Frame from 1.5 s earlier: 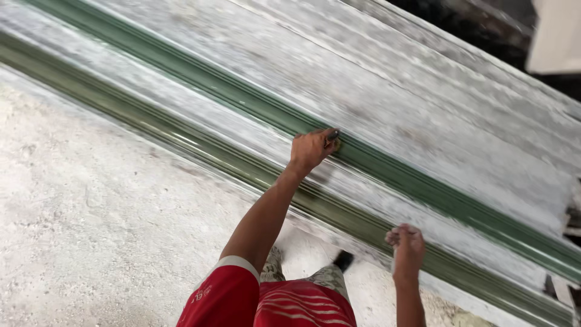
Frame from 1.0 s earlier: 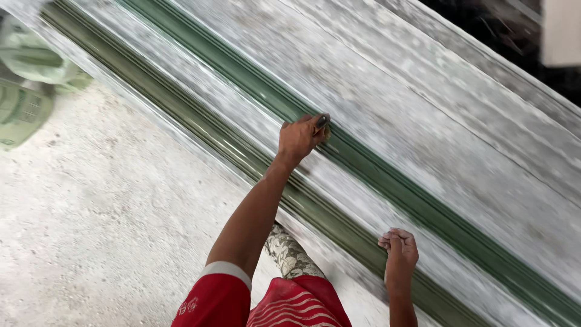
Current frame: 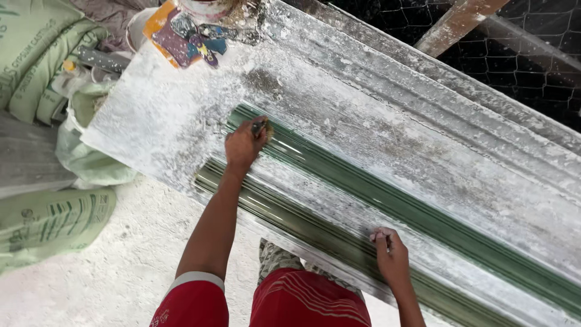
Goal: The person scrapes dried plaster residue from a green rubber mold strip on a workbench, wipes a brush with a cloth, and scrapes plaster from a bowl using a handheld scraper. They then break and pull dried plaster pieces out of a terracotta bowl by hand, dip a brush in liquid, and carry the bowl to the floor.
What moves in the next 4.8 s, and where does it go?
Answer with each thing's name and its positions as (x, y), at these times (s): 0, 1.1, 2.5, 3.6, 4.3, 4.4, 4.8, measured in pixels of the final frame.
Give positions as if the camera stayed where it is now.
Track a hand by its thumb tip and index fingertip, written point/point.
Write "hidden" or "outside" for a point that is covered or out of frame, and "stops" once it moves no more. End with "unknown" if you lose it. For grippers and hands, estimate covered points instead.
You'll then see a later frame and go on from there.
wooden-handled paintbrush: (261, 130) (374, 174) outside outside outside outside outside
left hand: (264, 132)/(262, 118) (377, 187)/(370, 180) outside outside outside outside outside
right hand: (380, 235)/(376, 233) (435, 305)/(429, 301) outside outside outside outside outside

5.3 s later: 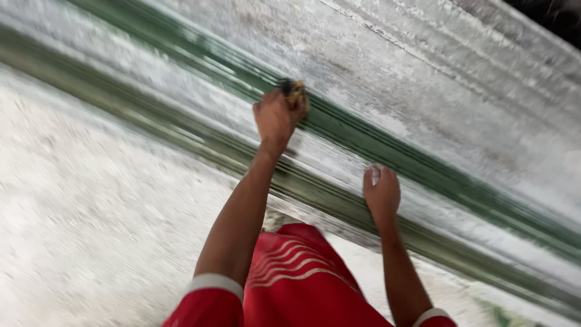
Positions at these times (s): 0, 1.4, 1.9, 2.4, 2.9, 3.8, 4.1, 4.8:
wooden-handled paintbrush: (293, 94) (268, 79) (269, 78) (267, 74) (267, 73) (318, 105) (208, 37) outside
left hand: (298, 103)/(285, 102) (275, 87)/(271, 69) (276, 86)/(273, 67) (275, 86)/(271, 65) (274, 82)/(269, 74) (328, 110)/(326, 97) (221, 49)/(208, 51) outside
right hand: (368, 169)/(374, 167) (361, 146)/(368, 157) (390, 164)/(395, 168) (390, 170)/(390, 173) (339, 156)/(339, 144) (364, 178)/(363, 177) (327, 150)/(324, 158) (204, 93)/(218, 95)

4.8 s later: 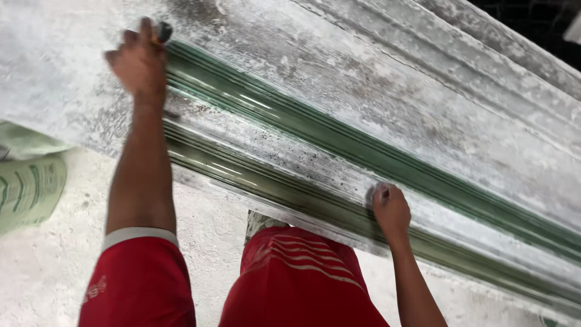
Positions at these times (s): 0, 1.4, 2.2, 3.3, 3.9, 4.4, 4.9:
wooden-handled paintbrush: (159, 36) (133, 73) outside hidden hidden hidden hidden
left hand: (160, 50)/(144, 14) (138, 67)/(144, 63) outside unknown
right hand: (378, 190)/(383, 187) (252, 132)/(249, 140) outside unknown

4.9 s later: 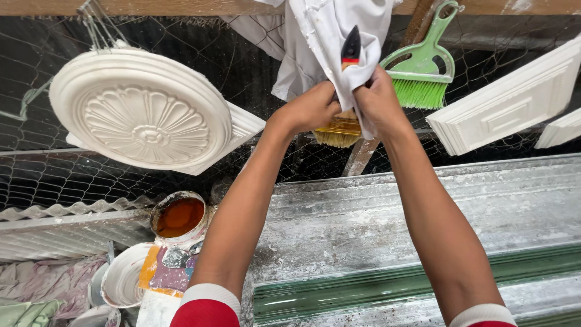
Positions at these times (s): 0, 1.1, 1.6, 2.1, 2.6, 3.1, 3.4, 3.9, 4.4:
wooden-handled paintbrush: (344, 93) (335, 100) (332, 101) (326, 114) (341, 102) (345, 97) (336, 106) (335, 114) (335, 119)
white cloth: (329, 47) (330, 49) (332, 53) (332, 55) (328, 56) (330, 57) stops
left hand: (341, 105)/(345, 94) (343, 93)/(332, 80) (332, 76)/(331, 86) (335, 77)/(335, 77) (336, 86)/(346, 94) (326, 81)/(339, 80) (310, 70)/(320, 68) (323, 55)/(322, 80) (337, 85)/(343, 81)
right hand: (348, 80)/(347, 69) (353, 91)/(344, 84) (350, 105)/(352, 104) (345, 113)/(342, 100) (339, 100)/(341, 91) (348, 90)/(345, 84) (337, 103)/(335, 98) (335, 106)/(334, 105) (338, 106)/(352, 74)

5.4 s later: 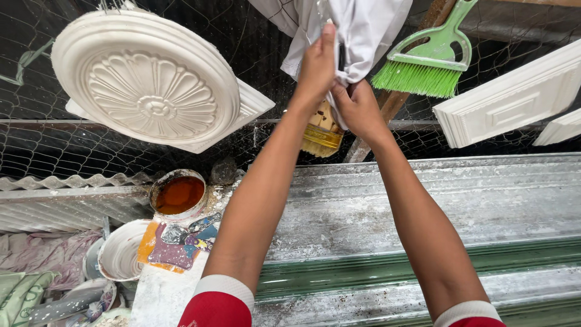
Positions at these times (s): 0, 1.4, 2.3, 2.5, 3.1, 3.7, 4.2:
wooden-handled paintbrush: (325, 111) (302, 131) (174, 227) (179, 204) (192, 189) (173, 187) (173, 187)
white cloth: (350, 38) (344, 51) (316, 100) (316, 100) (316, 100) hidden hidden
left hand: (328, 28)/(342, 47) (309, 131)/(306, 123) (160, 213)/(171, 211) (166, 196)/(169, 195) (186, 181)/(192, 186) (199, 282)/(198, 260) (88, 281)/(86, 270)
right hand: (333, 82)/(331, 81) (365, 72)/(357, 65) (307, 221)/(309, 220) (284, 270)/(283, 268) (267, 309)/(266, 306) (214, 245)/(205, 246) (171, 309)/(165, 299)

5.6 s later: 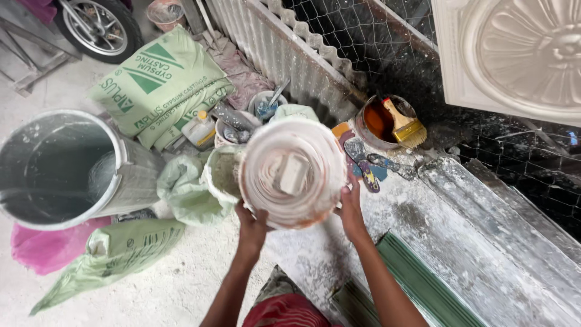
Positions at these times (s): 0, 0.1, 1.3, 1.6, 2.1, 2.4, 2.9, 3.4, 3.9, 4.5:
plaster-coated terracotta-colored bowl: (292, 173) (299, 187) (303, 215) (299, 217) stops
plaster-caked dark flat scraper: (291, 174) (298, 189) (302, 203) (299, 206) (307, 217) (301, 211) (302, 205) (304, 210) (308, 208) (309, 199)
left hand: (263, 209)/(247, 194) (270, 224)/(251, 209) (257, 205)/(240, 184) (257, 206)/(238, 188) (299, 216)/(287, 197) (296, 208)/(279, 193) (273, 195)/(291, 187) (294, 204)/(289, 197) (299, 201)/(287, 192) (315, 216)/(287, 185)
right hand: (343, 192)/(348, 178) (334, 197)/(349, 178) (299, 233)/(302, 220) (303, 224)/(305, 197) (315, 214)/(328, 190) (311, 206)/(324, 194) (313, 202)/(301, 200) (312, 207)/(305, 195) (322, 195)/(299, 205) (326, 203)/(306, 204)

